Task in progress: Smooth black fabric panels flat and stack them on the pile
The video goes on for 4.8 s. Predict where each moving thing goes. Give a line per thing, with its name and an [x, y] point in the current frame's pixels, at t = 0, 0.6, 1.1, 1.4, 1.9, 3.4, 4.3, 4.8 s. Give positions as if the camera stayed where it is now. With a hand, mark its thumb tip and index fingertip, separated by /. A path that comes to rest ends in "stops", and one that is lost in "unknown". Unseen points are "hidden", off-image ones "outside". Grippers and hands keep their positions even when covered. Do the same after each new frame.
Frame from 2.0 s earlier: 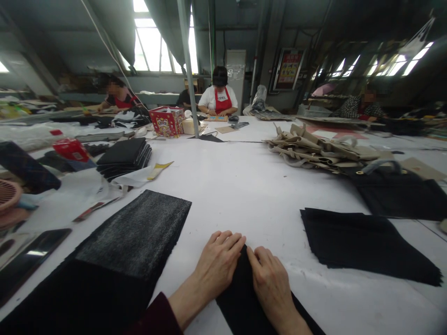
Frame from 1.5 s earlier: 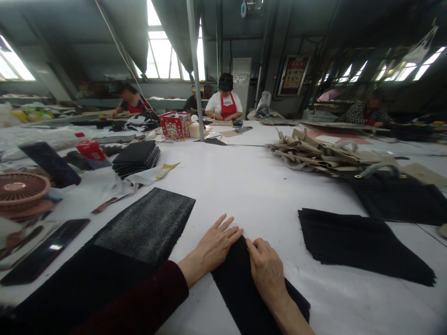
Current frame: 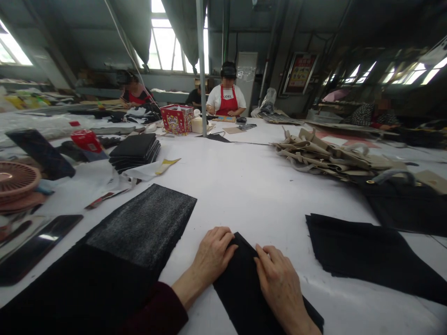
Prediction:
black fabric panel: [250, 287] [246, 283] [246, 280] [244, 282] [247, 284] [242, 284] stops
left hand: [234, 244]/[236, 241] [232, 245]/[236, 242] [233, 246]/[235, 242] [233, 245]/[235, 242] [232, 246]/[235, 242] [235, 234]/[242, 238] [236, 238]/[241, 240] [232, 238]/[237, 239]
right hand: [259, 257]/[255, 246] [245, 239]/[242, 244] [249, 229]/[247, 240] [242, 231]/[241, 234] [251, 234]/[251, 240] [253, 249]/[245, 244] stops

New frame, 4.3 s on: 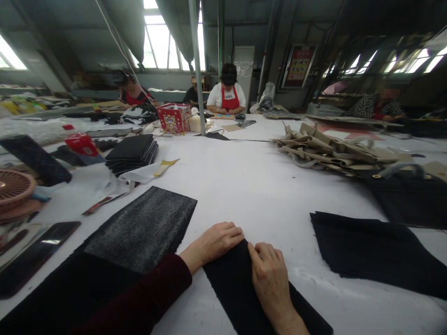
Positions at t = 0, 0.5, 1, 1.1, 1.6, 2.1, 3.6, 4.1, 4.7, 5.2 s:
black fabric panel: [246, 290] [246, 291] [249, 295] [250, 297] [255, 304] [254, 299] [263, 312] [264, 314] [267, 319] [268, 321]
left hand: [239, 241]/[244, 242] [235, 241]/[240, 242] [236, 249]/[247, 247] [235, 250]/[249, 242] [238, 252]/[249, 242] [238, 252]/[250, 240] [252, 268]/[269, 261] [259, 278]/[280, 274] [270, 292]/[291, 285] [280, 302]/[301, 294]
right hand: [257, 255]/[247, 246] [256, 254]/[247, 246] [255, 254]/[248, 246] [256, 254]/[249, 244] [260, 258]/[251, 251] [261, 258]/[253, 250] [294, 295]/[281, 284] [306, 307]/[290, 293] [315, 317]/[297, 301] [321, 325]/[306, 311]

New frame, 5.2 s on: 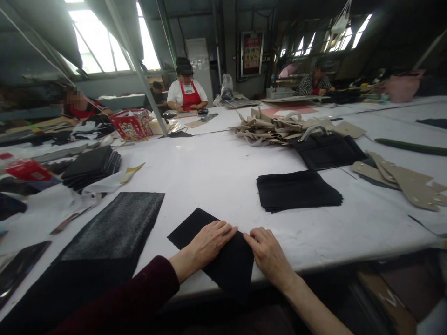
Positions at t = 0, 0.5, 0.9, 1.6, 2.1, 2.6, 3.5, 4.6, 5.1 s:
black fabric panel: [218, 251] [216, 251] [218, 250] [218, 250] [218, 251] [218, 250] [216, 242] [295, 192] [258, 188]
left hand: [226, 238]/[240, 229] [227, 241]/[245, 233] [225, 242]/[246, 233] [223, 242]/[246, 234] [225, 242]/[248, 234] [226, 241]/[248, 234] [210, 217]/[210, 217] [271, 180]/[272, 178] [230, 203]/[229, 197]
right hand: [251, 241]/[243, 238] [252, 244]/[246, 240] [254, 245]/[247, 237] [259, 245]/[248, 230] [260, 249]/[249, 235] [264, 254]/[253, 244] [255, 243]/[253, 243] [303, 174]/[296, 170] unknown

